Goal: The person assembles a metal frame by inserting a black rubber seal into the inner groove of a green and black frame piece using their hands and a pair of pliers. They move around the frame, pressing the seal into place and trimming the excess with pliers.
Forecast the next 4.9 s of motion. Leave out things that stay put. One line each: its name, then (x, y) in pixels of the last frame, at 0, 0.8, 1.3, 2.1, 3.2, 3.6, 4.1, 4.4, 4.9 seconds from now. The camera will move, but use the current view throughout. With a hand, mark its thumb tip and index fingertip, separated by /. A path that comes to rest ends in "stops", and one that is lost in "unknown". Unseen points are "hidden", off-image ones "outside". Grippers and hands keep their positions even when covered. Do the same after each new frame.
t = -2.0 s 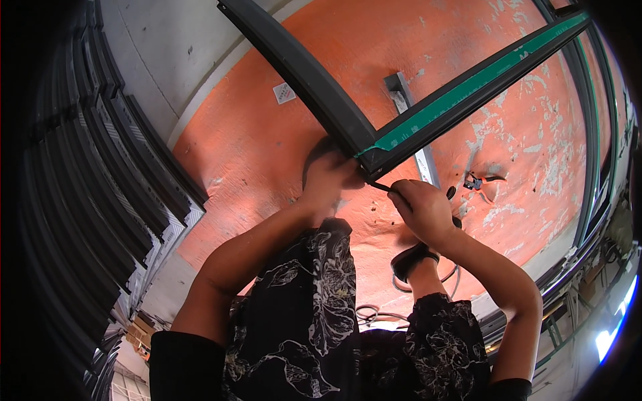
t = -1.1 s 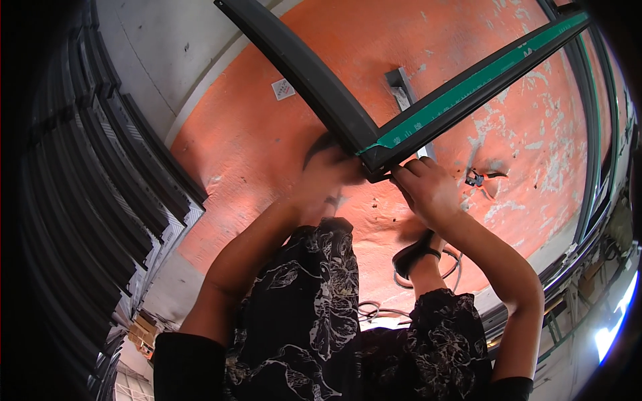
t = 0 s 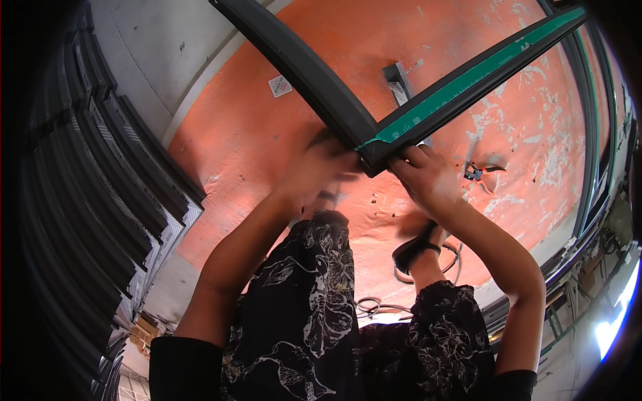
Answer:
green and black metal frame: (441, 102) (436, 101) (432, 100) (452, 83) (451, 78) stops
black rubber seal strip: (388, 163) (384, 163) (385, 163) (438, 137) (496, 118) (506, 97) (505, 101) (506, 93) (508, 90)
left hand: (351, 150)/(354, 149) (369, 172)/(369, 173) (377, 170)/(377, 168) (377, 167)/(374, 168) (372, 168)/(370, 165) (373, 167)/(371, 164) (372, 169)/(371, 167) stops
right hand: (406, 173)/(395, 163) (401, 174)/(395, 166) (406, 172)/(396, 161) (480, 118)/(470, 121) (449, 118)/(442, 120) (467, 101)/(467, 105) (465, 98)/(460, 101) (459, 100)/(454, 102) (442, 117)/(436, 113)

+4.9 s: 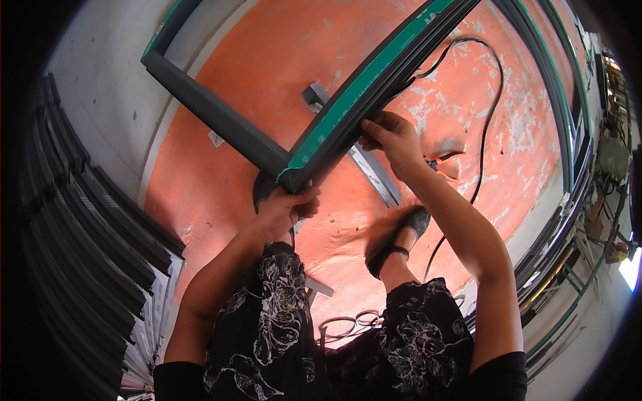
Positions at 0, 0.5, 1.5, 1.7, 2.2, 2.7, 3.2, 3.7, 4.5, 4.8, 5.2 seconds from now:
green and black metal frame: (369, 78) (366, 77) (363, 80) (369, 75) (371, 78) (375, 70) (410, 40) (413, 13) (472, 165) (468, 194) (451, 199)
black rubber seal strip: (431, 70) (434, 68) (433, 68) (437, 65) (433, 66) (437, 61) (444, 52) (503, 59) (482, 91) (488, 98) (492, 105)
left hand: (312, 191)/(314, 192) (312, 190)/(314, 191) (310, 191)/(315, 188) (313, 199)/(317, 191) (303, 202)/(309, 198) (302, 199)/(306, 202) (228, 144)/(260, 136) (181, 160)/(202, 156) (174, 195)/(188, 199) (186, 105)/(196, 116) (209, 15)/(218, 35)
right hand: (366, 122)/(362, 120) (348, 144)/(346, 141) (327, 173)/(324, 169) (328, 174)/(324, 171) (318, 184)/(314, 181) (405, 101)/(393, 96) (467, 23)/(463, 24) (449, 1)/outside (445, 195)/(406, 179) (474, 211)/(433, 182) (484, 223)/(446, 181)

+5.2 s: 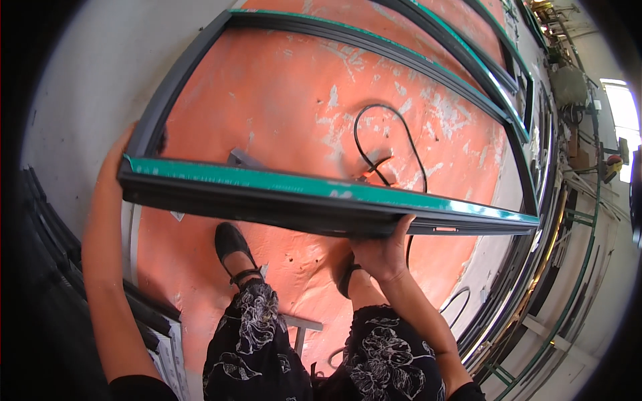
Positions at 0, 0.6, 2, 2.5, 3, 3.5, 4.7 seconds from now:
green and black metal frame: (386, 206) (373, 192) (284, 229) (284, 229) (284, 229) (284, 229) (279, 230)
black rubber seal strip: (381, 105) (389, 107) (309, 256) (287, 253) (314, 263) (311, 264) (311, 254)
left hand: (149, 115)/(160, 130) (276, 195)/(285, 185) (179, 222)/(188, 222) (333, 368)/(346, 335) unknown
right hand: (416, 215)/(367, 191) (373, 196)/(344, 188) (465, 267)/(467, 264) (367, 277)/(360, 262) (355, 279)/(350, 264) (372, 283)/(369, 278) (406, 269)/(404, 267)

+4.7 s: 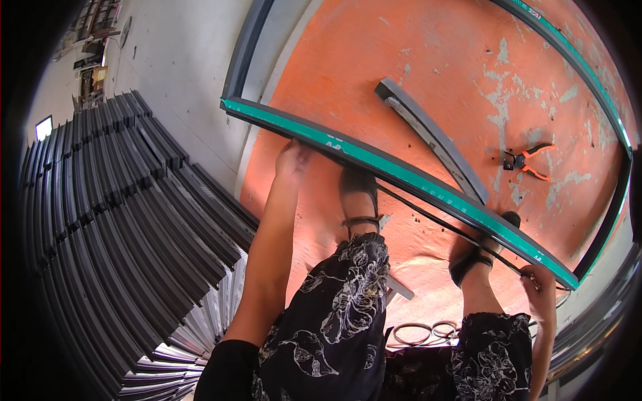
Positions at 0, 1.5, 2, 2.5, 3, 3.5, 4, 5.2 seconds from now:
green and black metal frame: (411, 180) (416, 181) (417, 170) stops
black rubber seal strip: (441, 223) (465, 221) (452, 221) (483, 226) (497, 230) (499, 242) (490, 238) (506, 247)
left hand: (296, 139)/(299, 136) (289, 137)/(295, 134) (285, 117)/(289, 113) (352, 148)/(356, 147) (374, 160)/(376, 159) (390, 170)/(391, 169) (396, 172)/(397, 171) (340, 147)/(344, 146)
right hand: (522, 280)/(522, 276) (529, 260)/(531, 258) (524, 284)/(517, 287) (530, 265)/(532, 261) (528, 261)/(528, 262) (528, 265)/(529, 255) (515, 275)/(511, 275) (519, 271)/(512, 272)

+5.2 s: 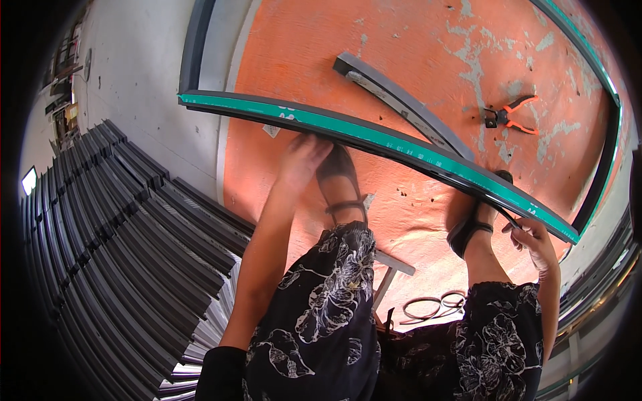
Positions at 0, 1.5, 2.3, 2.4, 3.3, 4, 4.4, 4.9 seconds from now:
green and black metal frame: (386, 143) (391, 144) (397, 146) (398, 147) (393, 144) (393, 147) (390, 148) (319, 106)
black rubber seal strip: (497, 209) (454, 214) (492, 205) (493, 206) (494, 203) (505, 218) (499, 208) (392, 152)
left hand: (305, 134)/(309, 131) (380, 153)/(383, 153) (402, 161)/(407, 158) (409, 162)/(415, 159) (426, 171)/(428, 168) (347, 141)/(350, 136) (330, 138)/(337, 135) (225, 102)/(233, 101)
right hand: (515, 231)/(508, 233) (505, 257)/(498, 265) (512, 221)/(514, 215) (511, 221)/(513, 215) (506, 215)/(509, 210) (527, 221)/(535, 212) (526, 218)/(538, 202) (464, 172)/(479, 151)

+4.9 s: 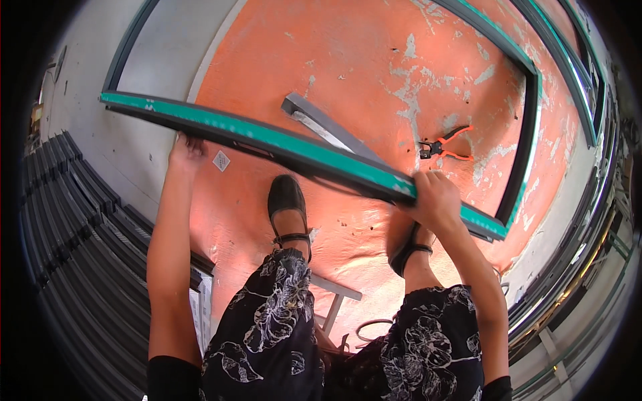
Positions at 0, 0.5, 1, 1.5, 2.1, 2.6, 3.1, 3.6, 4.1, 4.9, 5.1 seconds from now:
green and black metal frame: (271, 142) (244, 105) (243, 99) (259, 99) (254, 102) (258, 102) (265, 106) (267, 104) (270, 108) (278, 110) (276, 107)
black rubber seal strip: (336, 186) (334, 149) (363, 163) (492, 210) (468, 182) (482, 190) (491, 214) (490, 195) (479, 214) (481, 213) (479, 208)
left hand: (183, 130)/(192, 130) (231, 118)/(242, 118) (243, 112)/(249, 109) (248, 112)/(254, 110) (260, 117)/(263, 115) (281, 125)/(281, 125) (299, 132)/(299, 130) (312, 135)/(313, 133) (336, 150)/(336, 146) (370, 156)/(359, 161) (368, 153)/(359, 156)
right hand: (403, 202)/(417, 182) (364, 153)/(369, 125) (386, 183)/(395, 177) (520, 218)/(515, 226) (516, 242)/(510, 246) (507, 228)/(505, 225) (503, 235)/(499, 233) (518, 222)/(503, 210) (497, 229)/(498, 224) (492, 223)/(493, 220) (487, 220)/(489, 218)

